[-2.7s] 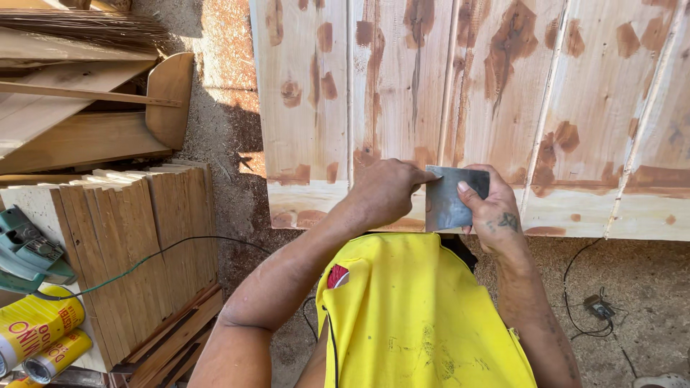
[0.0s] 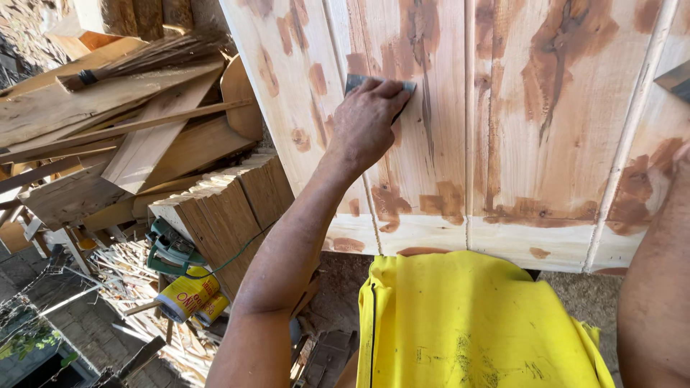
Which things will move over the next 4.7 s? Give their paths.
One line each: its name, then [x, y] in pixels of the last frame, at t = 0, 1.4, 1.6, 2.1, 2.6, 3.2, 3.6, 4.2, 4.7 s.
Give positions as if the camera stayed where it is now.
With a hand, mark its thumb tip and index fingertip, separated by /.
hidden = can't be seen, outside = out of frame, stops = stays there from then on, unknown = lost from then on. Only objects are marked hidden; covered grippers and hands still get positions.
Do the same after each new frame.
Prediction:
metal putty scraper blade: [379, 91] [373, 115] [387, 129] [379, 155] [378, 156] [481, 303] [447, 300] [352, 291] hidden
metal putty scraper blade: [677, 82] [662, 104] [674, 114] [674, 95] [689, 81] [536, 242] [524, 319] [437, 283] [403, 260]
left hand: [379, 113]/[407, 95] [369, 130]/[395, 124] [362, 130]/[394, 125] [378, 191]/[402, 169] [391, 175]/[411, 160] [465, 336]/[501, 336] [431, 302]/[439, 275] [355, 294]/[359, 275] [363, 306]/[382, 293]
right hand: outside/[687, 95] outside/[679, 104] outside/[682, 104] [689, 117]/[687, 107] outside [547, 260]/[536, 238] [528, 300]/[517, 278] [439, 276]/[447, 267] [398, 244]/[405, 234]

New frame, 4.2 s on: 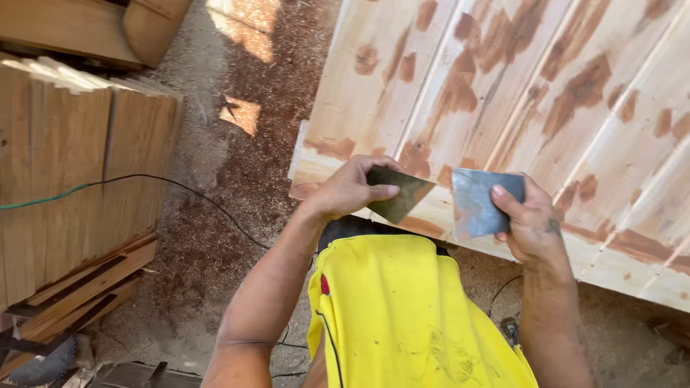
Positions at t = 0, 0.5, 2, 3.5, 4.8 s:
metal putty scraper blade: [397, 194] hidden [345, 123] outside hidden
metal putty scraper blade: [485, 203] [455, 179] [562, 173] [688, 380] [602, 230]
left hand: [404, 195]/[411, 180] [407, 209]/[432, 201] [334, 133]/[355, 115] outside/[671, 373] [479, 259]/[477, 233]
right hand: [500, 193]/[498, 191] [466, 161]/[467, 158] [585, 180]/[583, 171] outside/[684, 357] [618, 227]/[618, 219]

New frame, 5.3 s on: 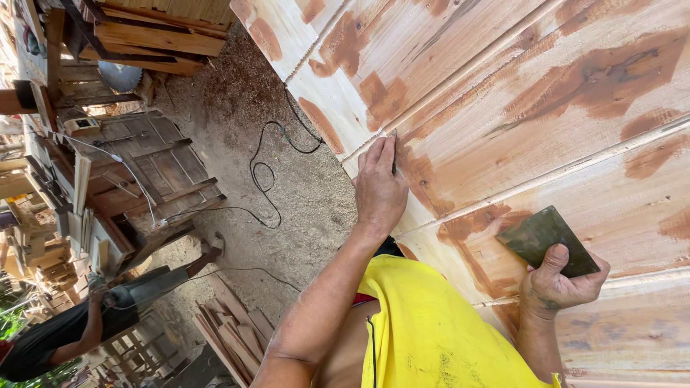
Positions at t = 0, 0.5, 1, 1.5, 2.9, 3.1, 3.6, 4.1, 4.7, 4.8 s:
metal putty scraper blade: [390, 156] [377, 148] [386, 149] [385, 145] [332, 125] [354, 131] [366, 149] [389, 154] hidden hidden
metal putty scraper blade: [548, 245] [543, 241] [547, 239] [543, 241] [522, 242] [522, 266] [474, 307] [441, 331] [472, 341] [489, 344]
left hand: [395, 166]/[390, 137] [396, 165]/[395, 134] [383, 158]/[391, 126] [400, 173]/[407, 136] [332, 153]/[361, 134] [349, 159]/[379, 147] [355, 183]/[371, 179] [394, 181]/[403, 184] [518, 146]/[504, 139] [515, 151]/[498, 150]
right hand: [560, 248]/[572, 253] [555, 247]/[566, 254] [557, 245]/[570, 249] [555, 248]/[566, 252] [533, 246]/[542, 252] [534, 273]/[542, 278] [492, 325]/[505, 313] [451, 344]/[470, 329] [487, 351]/[496, 339] [501, 354]/[509, 341]

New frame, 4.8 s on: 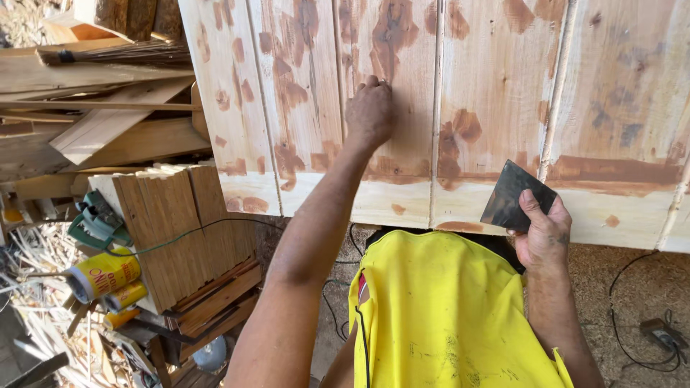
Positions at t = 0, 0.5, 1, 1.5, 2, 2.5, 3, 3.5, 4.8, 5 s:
metal putty scraper blade: hidden hidden hidden hidden [369, 133] [459, 177] [422, 220] [376, 227] outside outside
metal putty scraper blade: [517, 198] [557, 181] [537, 182] [532, 193] [530, 189] [508, 198] [500, 225] [443, 248] [619, 85] [623, 86]
left hand: [387, 96]/[385, 106] [355, 110]/[377, 94] [379, 126]/[387, 128] [359, 140]/[371, 133] [381, 144]/[388, 141] [440, 215]/[489, 198] [413, 270]/[443, 262] [368, 210]/[377, 196] outside outside
right hand: [527, 193]/[528, 184] [567, 179]/[565, 172] [547, 176]/[549, 173] [541, 188]/[540, 184] [540, 187]/[539, 184] [525, 200]/[519, 184] [514, 224]/[504, 200] [446, 226]/[444, 205] [632, 76]/[662, 74] [631, 75]/[661, 78]

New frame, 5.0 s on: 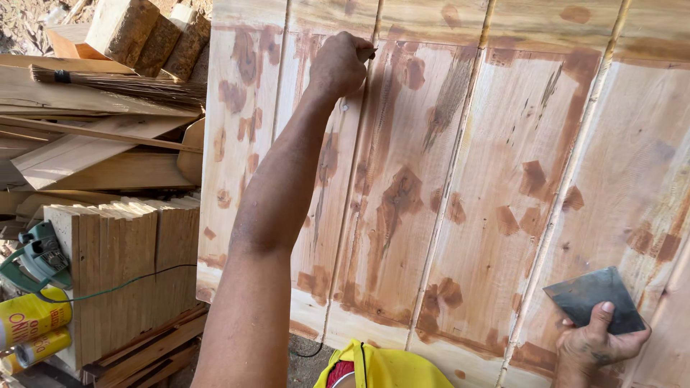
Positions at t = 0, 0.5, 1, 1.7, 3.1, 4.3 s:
metal putty scraper blade: [367, 54] [384, 42] [355, 42] hidden [427, 110] outside
metal putty scraper blade: [594, 302] [597, 297] [602, 295] [600, 290] [602, 296] outside
left hand: [360, 54]/[371, 48] [375, 51]/[384, 49] [347, 43]/[359, 31] [359, 42]/[373, 38] [419, 132]/[443, 126] outside
right hand: [602, 301]/[626, 307] [604, 291]/[628, 302] [609, 291]/[645, 297] [607, 285]/[635, 294] [611, 299]/[626, 303] outside

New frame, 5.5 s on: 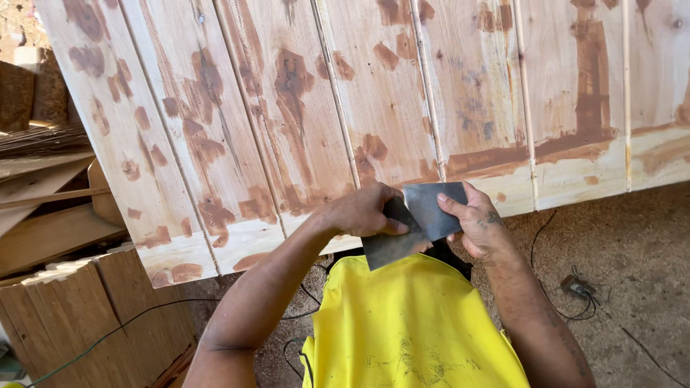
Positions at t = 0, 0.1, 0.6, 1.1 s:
metal putty scraper blade: [394, 237] [410, 211] [365, 162] [341, 108]
metal putty scraper blade: [438, 208] [473, 186] [602, 166] [596, 169]
left hand: [402, 227]/[400, 213] [408, 204]/[412, 193] [362, 157]/[357, 144] [336, 86]/[339, 84]
right hand: [446, 192]/[444, 182] [481, 178]/[482, 171] [616, 165]/[621, 155] [612, 160]/[613, 151]

